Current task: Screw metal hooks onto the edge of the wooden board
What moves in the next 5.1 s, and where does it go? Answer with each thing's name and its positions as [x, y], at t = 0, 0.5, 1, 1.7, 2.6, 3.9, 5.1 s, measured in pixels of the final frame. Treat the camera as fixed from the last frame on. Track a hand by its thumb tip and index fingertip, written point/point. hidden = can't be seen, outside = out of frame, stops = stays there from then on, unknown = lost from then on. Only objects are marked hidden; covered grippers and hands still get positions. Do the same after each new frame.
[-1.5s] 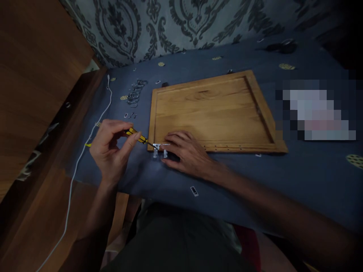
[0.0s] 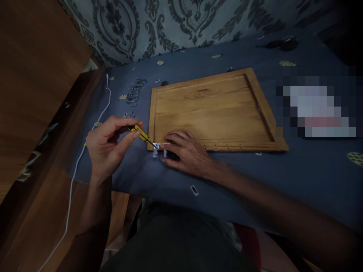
left hand: [142, 131]/[139, 122] [141, 130]/[137, 122] [136, 129]/[132, 120] [141, 132]/[139, 124] [143, 130]/[141, 120] [132, 128]/[125, 119] [139, 135]/[139, 125]

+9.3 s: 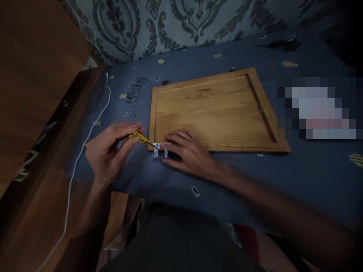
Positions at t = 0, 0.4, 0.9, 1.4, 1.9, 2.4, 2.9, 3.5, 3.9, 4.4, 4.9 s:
yellow and black screwdriver: [144, 140] [145, 140] [145, 137] [146, 137] [146, 137] [147, 138] [132, 133] [139, 136] [141, 136] [144, 136] [145, 135]
left hand: [140, 137]/[140, 127] [140, 139]/[141, 131] [139, 134]/[140, 125] [143, 133]/[144, 127] [145, 132]/[145, 129] [144, 131]/[145, 127] [121, 125]/[117, 116] [134, 131]/[133, 124] [136, 132]/[136, 126] [140, 134]/[142, 126] [142, 132]/[147, 124]

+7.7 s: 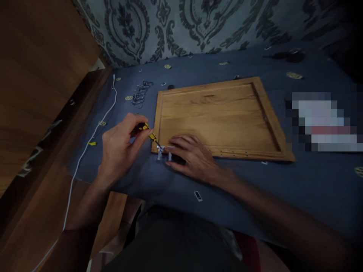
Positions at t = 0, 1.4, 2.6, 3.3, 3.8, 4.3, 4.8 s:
yellow and black screwdriver: [152, 136] [151, 140] [152, 141] [140, 134] [135, 139] [128, 139] [132, 132]
left hand: [152, 129]/[149, 126] [148, 137]/[151, 132] [151, 135]/[151, 133] [133, 127]/[132, 122] [127, 133]/[125, 128] [119, 134]/[116, 125] [123, 125]/[117, 118]
right hand: [166, 162]/[163, 151] [166, 162]/[163, 151] [166, 162]/[163, 151] [166, 161]/[162, 151] [175, 151]/[169, 143] [187, 155]/[184, 157] [186, 157]/[183, 159]

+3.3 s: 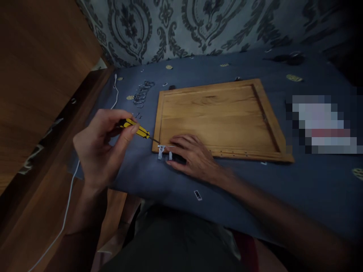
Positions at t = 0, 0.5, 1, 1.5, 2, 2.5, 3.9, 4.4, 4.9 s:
yellow and black screwdriver: [142, 132] [137, 138] [130, 137] [134, 131] [127, 119] [123, 121] [160, 138] [162, 138] [163, 139]
left hand: [136, 125]/[135, 120] [129, 131]/[128, 126] [122, 132]/[118, 123] [125, 123]/[119, 117] [115, 110]/[112, 110] [110, 112]/[107, 114] [153, 137]/[156, 128] [156, 140]/[162, 131] [155, 139]/[162, 130]
right hand: [167, 160]/[163, 150] [176, 150]/[170, 142] [188, 155]/[184, 157] [186, 157]/[184, 158] [188, 156]/[184, 157] [184, 156]/[180, 153] [180, 156]/[174, 149] stops

